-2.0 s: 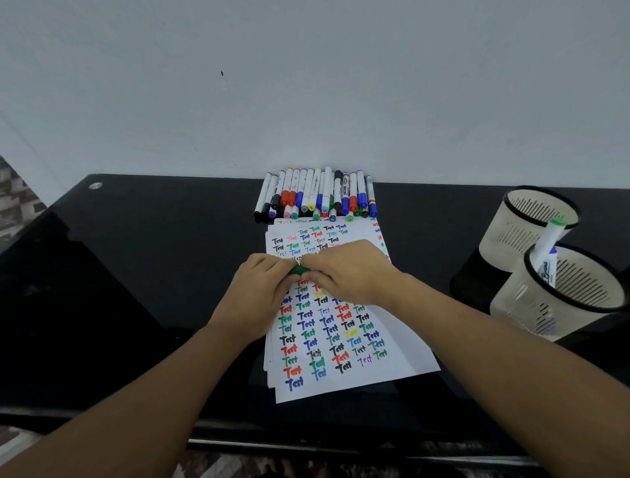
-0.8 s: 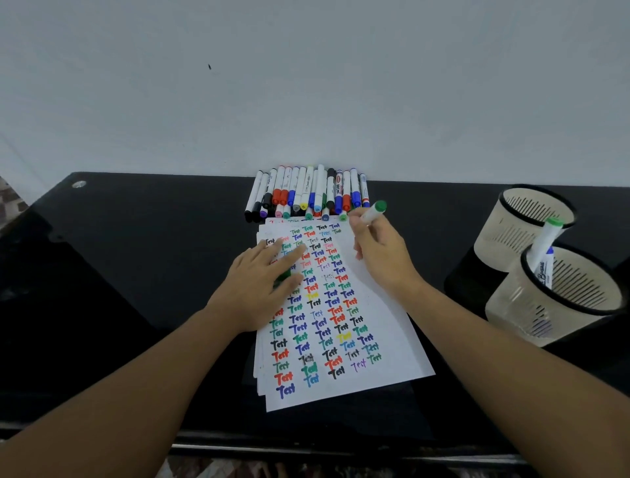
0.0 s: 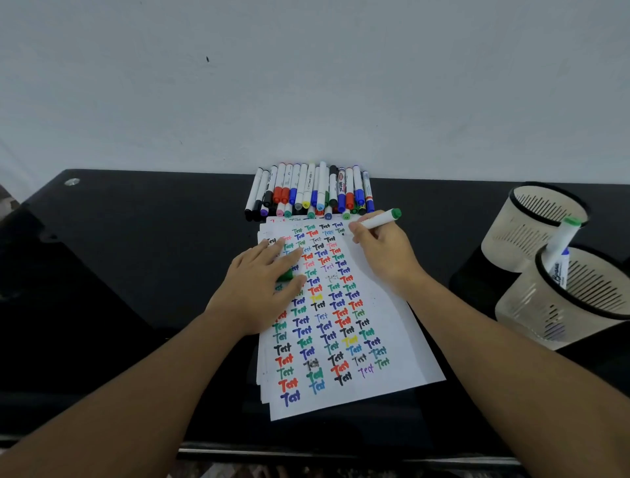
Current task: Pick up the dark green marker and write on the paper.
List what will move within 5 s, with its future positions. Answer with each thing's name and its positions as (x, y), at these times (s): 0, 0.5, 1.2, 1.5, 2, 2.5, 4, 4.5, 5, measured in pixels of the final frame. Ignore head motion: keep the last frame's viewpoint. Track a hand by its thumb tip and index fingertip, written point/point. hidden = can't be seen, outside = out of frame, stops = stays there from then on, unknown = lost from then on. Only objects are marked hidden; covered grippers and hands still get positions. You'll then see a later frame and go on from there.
white marker with dark green end: (378, 220) (373, 221) (375, 221) (376, 220) (376, 220) (377, 220) (345, 216) (324, 252) (311, 260)
dark green marker cap: (286, 276) (285, 276) (286, 275) (286, 276) (285, 276) (285, 277) (280, 258) (284, 256) (290, 262)
left hand: (303, 275)/(301, 244) (303, 275)/(300, 246) (304, 275)/(301, 245) (303, 275)/(301, 245) (303, 275)/(301, 245) (303, 275)/(301, 246) (280, 264)/(282, 249) (283, 263)/(284, 248) (289, 270)/(288, 246)
right hand: (354, 221)/(354, 229) (348, 223)/(348, 228) (351, 224)/(354, 232) (352, 224)/(354, 230) (355, 223)/(357, 229) (355, 221)/(358, 226) (340, 225)/(344, 197) (325, 252)/(312, 238) (306, 262)/(299, 243)

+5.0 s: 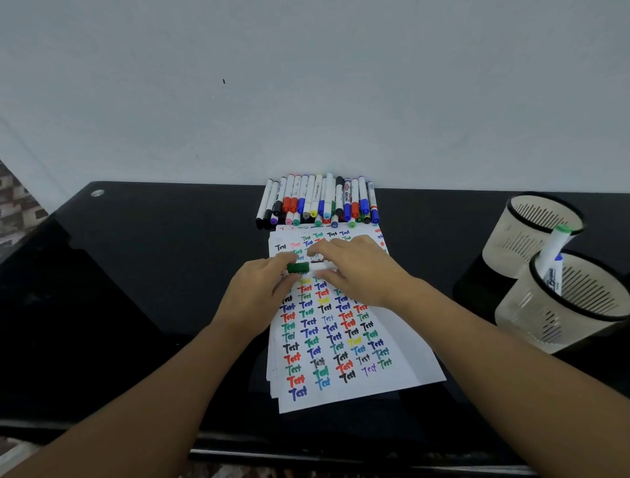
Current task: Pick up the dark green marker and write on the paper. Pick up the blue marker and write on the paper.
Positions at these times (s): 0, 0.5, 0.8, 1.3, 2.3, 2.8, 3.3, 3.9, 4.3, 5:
white marker with dark green end: (318, 266) (335, 250) (344, 257) (354, 260) (598, 211) (568, 245) (543, 272) stops
dark green marker cap: (298, 267) (325, 241) (332, 248) (345, 283) (566, 257) hidden hidden hidden hidden hidden
blue marker with red lettering: (373, 200) (373, 200) (373, 200) (373, 200) (373, 200) (373, 200) (373, 200) (373, 200) (379, 208) (347, 232)
dark blue marker cap: (375, 216) (375, 216) (375, 216) (375, 216) (375, 216) (375, 216) (375, 216) (381, 224) (385, 229) (342, 233)
left hand: (297, 274)/(296, 253) (313, 283)/(294, 254) (313, 284)/(294, 256) (333, 311)/(309, 250) (333, 335)/(314, 277) (333, 335)/(313, 277) (323, 303)/(302, 258) (317, 301)/(301, 256) stops
right hand: (314, 268)/(307, 249) (335, 252)/(314, 218) (339, 262)/(323, 228) (359, 257)/(346, 229) (591, 212)/(603, 228) (540, 241)/(552, 234) (404, 242)/(403, 234) (378, 227)/(371, 211) (379, 226)/(378, 220) (345, 236)/(340, 223)

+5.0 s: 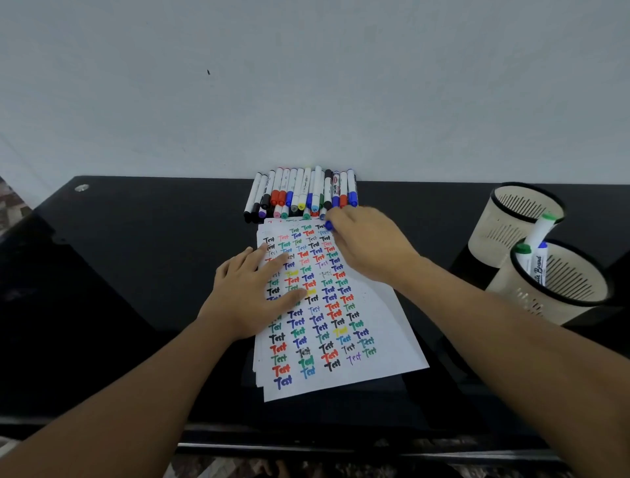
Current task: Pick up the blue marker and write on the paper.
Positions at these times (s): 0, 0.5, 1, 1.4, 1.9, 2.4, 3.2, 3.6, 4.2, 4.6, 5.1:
blue marker with red lettering: (335, 224) (314, 257) (299, 268) (295, 273) (327, 241) (358, 221) (377, 224) stops
dark blue marker cap: (329, 225) (302, 258) (286, 271) (287, 274) (280, 270) stops
left hand: (302, 288)/(287, 248) (292, 278)/(280, 243) (284, 279)/(283, 262) (283, 280)/(282, 270) (282, 276)/(279, 253) (295, 286)/(302, 261) stops
right hand: (332, 228)/(327, 215) (306, 260)/(307, 252) (295, 269)/(295, 266) (290, 273)/(298, 272) (328, 240)/(307, 221) (348, 219)/(344, 224) (350, 228)/(348, 238) (348, 229)/(347, 243) (350, 230)/(348, 240) (354, 229)/(352, 239) (356, 227)/(354, 239)

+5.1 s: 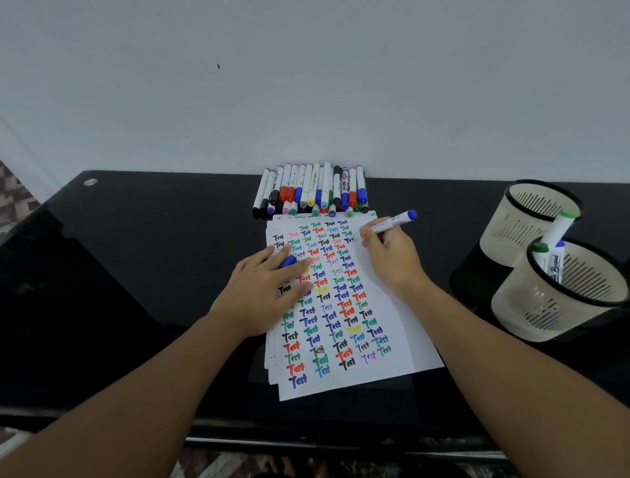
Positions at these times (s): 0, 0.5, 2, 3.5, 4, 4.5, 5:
blue marker with red lettering: (392, 222) (392, 222) (354, 250) (326, 245) (343, 235) (388, 231) (529, 204)
dark blue marker cap: (288, 262) (288, 262) (290, 265) (314, 237) (361, 241) (420, 246) (497, 253)
left hand: (307, 283)/(310, 257) (308, 283)/(311, 256) (286, 270)/(287, 254) (304, 278)/(288, 251) (306, 282)/(290, 251) (327, 318)/(311, 265) (327, 320)/(312, 267)
right hand: (366, 224)/(364, 236) (366, 225)/(364, 236) (351, 224)/(342, 209) (333, 249)/(307, 214) (346, 244)/(322, 224) (377, 234)/(368, 236) (512, 212)/(527, 220)

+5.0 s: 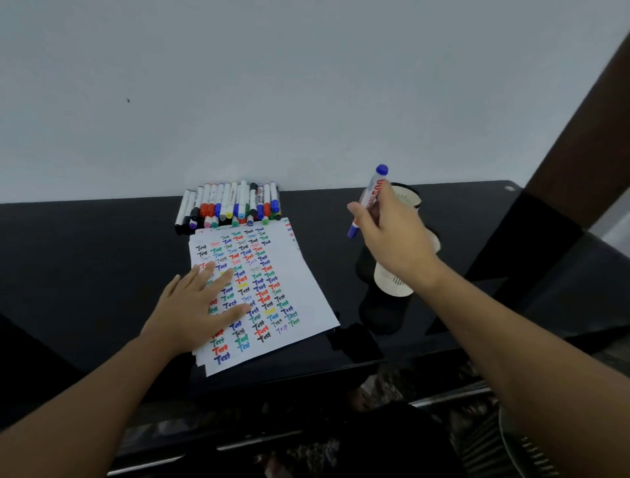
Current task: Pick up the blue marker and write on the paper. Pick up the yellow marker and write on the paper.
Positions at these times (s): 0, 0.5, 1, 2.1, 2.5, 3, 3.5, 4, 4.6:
blue marker with red lettering: (369, 197) (400, 210) hidden (389, 230) stops
white marker with bright blue end: (274, 196) (274, 196) (274, 196) (275, 196) (278, 183) (244, 244) (244, 260) (234, 274) (228, 275)
bright blue marker cap: (275, 206) (275, 206) (275, 206) (278, 207) (286, 175) (234, 242) (234, 259) (224, 273) (219, 275)
left hand: (244, 305)/(232, 268) (243, 306)/(230, 269) (245, 299)/(229, 266) (234, 289)/(222, 255) (234, 289)/(222, 255) (233, 285)/(219, 256) (225, 278)/(214, 253) (216, 278)/(218, 263) (215, 281)/(216, 271)
right hand: (355, 203)/(367, 207) (386, 219)/(400, 217) (328, 201)/(337, 195) (277, 212)/(274, 201) (282, 178)/(282, 171) (237, 241)/(228, 229) (240, 261)/(235, 252) (227, 269)/(224, 266) (222, 272)/(226, 271)

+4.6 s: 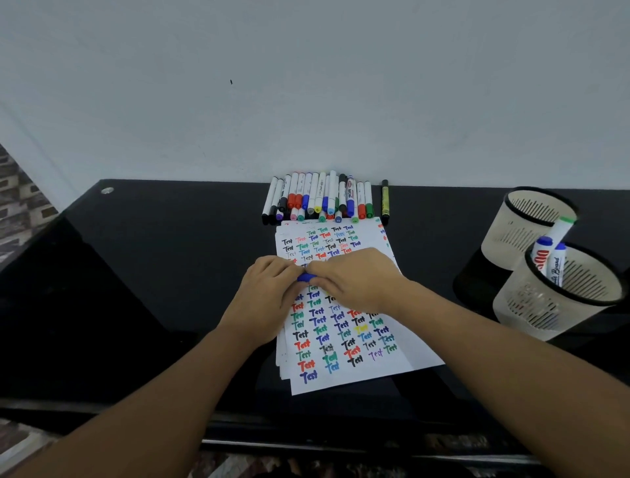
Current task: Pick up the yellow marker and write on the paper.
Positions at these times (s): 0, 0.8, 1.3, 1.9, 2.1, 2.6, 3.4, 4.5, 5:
white marker with bright blue end: (315, 277) (364, 255) (388, 210) (388, 234) stops
bright blue marker cap: (306, 277) (299, 268) stops
left hand: (302, 283)/(302, 271) (300, 283)/(316, 255) (302, 282)/(312, 264) (316, 289)/(312, 264) stops
right hand: (311, 275)/(313, 272) (368, 256)/(357, 235) (371, 221)/(373, 233) (367, 237)/(366, 246) (366, 236)/(365, 247) (365, 238)/(367, 250) (366, 237)/(368, 249) (371, 235)/(371, 245) (371, 237)/(372, 246)

